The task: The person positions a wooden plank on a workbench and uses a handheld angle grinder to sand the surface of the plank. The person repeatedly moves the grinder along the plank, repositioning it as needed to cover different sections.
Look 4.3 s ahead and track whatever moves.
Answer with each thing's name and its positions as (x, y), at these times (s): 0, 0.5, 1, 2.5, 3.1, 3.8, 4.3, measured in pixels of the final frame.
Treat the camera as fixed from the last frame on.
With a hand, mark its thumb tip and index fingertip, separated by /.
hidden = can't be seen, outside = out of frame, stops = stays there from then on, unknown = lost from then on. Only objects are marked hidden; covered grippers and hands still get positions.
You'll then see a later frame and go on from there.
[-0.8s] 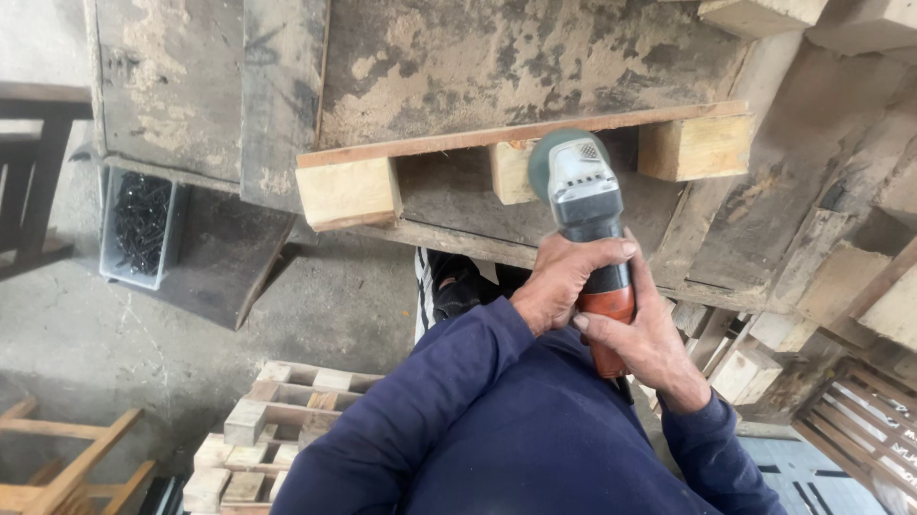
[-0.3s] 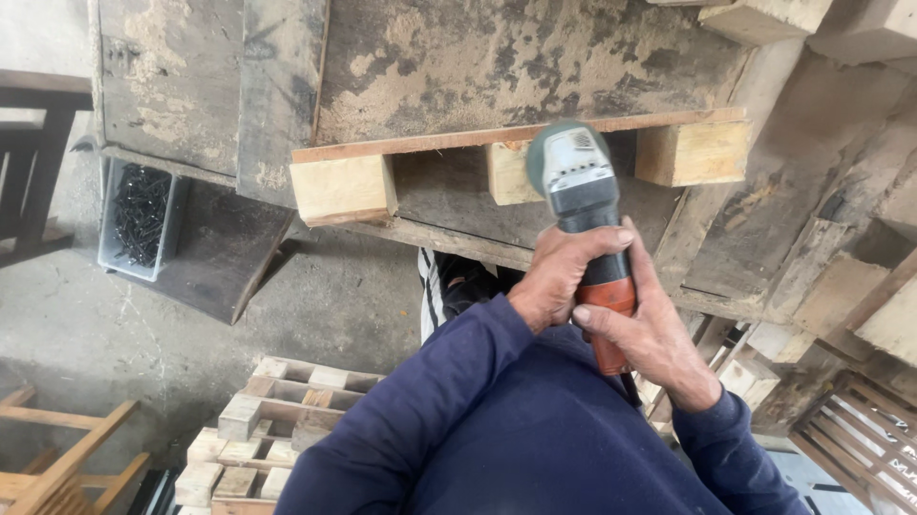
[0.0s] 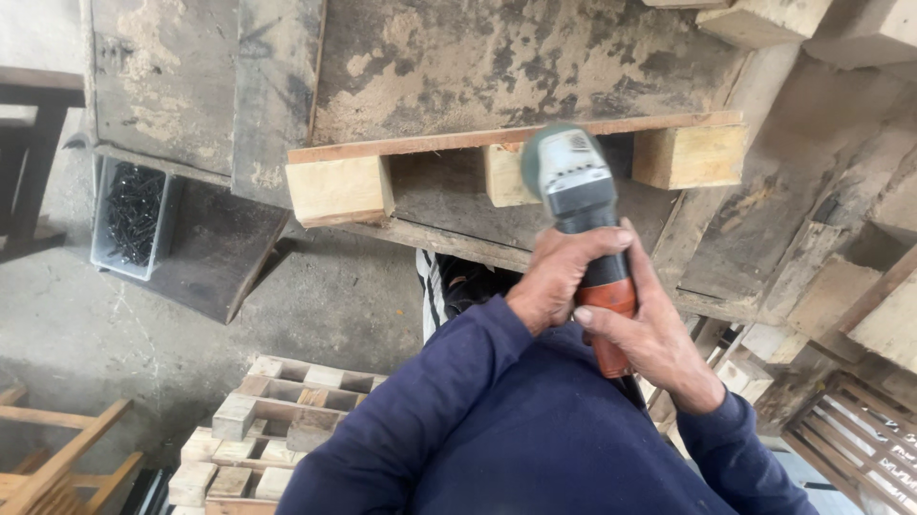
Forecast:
orange and black angle grinder: (589, 239) (571, 238) (572, 247) (566, 293) (625, 298) (599, 258) (611, 247)
left hand: (619, 237)/(615, 227) (604, 233)/(602, 225) (601, 242)/(600, 235) (601, 306)/(595, 288) (661, 314)/(650, 294) (630, 257)/(626, 242) (645, 248)/(638, 235)
right hand: (576, 313)/(627, 223) (567, 310)/(613, 222) (576, 327)/(616, 236) (586, 379)/(601, 275) (623, 377)/(659, 286) (600, 335)/(637, 235) (606, 325)/(649, 228)

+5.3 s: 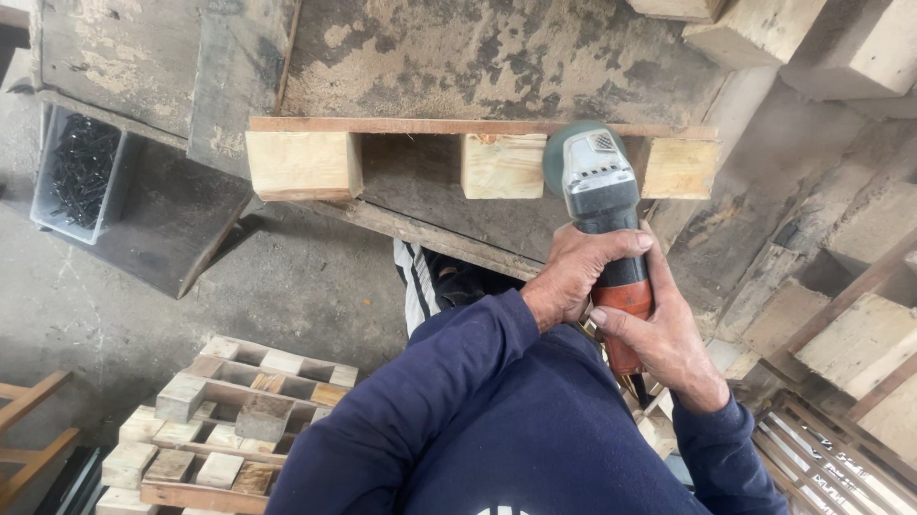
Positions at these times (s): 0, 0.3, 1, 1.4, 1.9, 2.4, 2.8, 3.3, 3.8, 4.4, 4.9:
orange and black angle grinder: (608, 237) (585, 263) (585, 289) (578, 285) (532, 300) (561, 290) (511, 297) (529, 260) (678, 266) (715, 284) (721, 289)
left hand: (641, 242)/(637, 233) (617, 268)/(611, 252) (620, 289)/(615, 276) (613, 292)/(607, 277) (561, 308)/(557, 288) (588, 304)/(589, 291) (535, 312)/(539, 294) (554, 265)/(554, 253) (715, 278)/(704, 260) (761, 278)/(740, 264) (762, 288)/(743, 272)
right hand: (593, 313)/(647, 228) (576, 340)/(623, 249) (585, 363)/(620, 274) (582, 365)/(615, 272) (530, 377)/(569, 282) (534, 359)/(592, 287) (491, 370)/(549, 288) (518, 338)/(570, 248) (655, 338)/(709, 260) (716, 349)/(733, 264) (722, 353)/(745, 264)

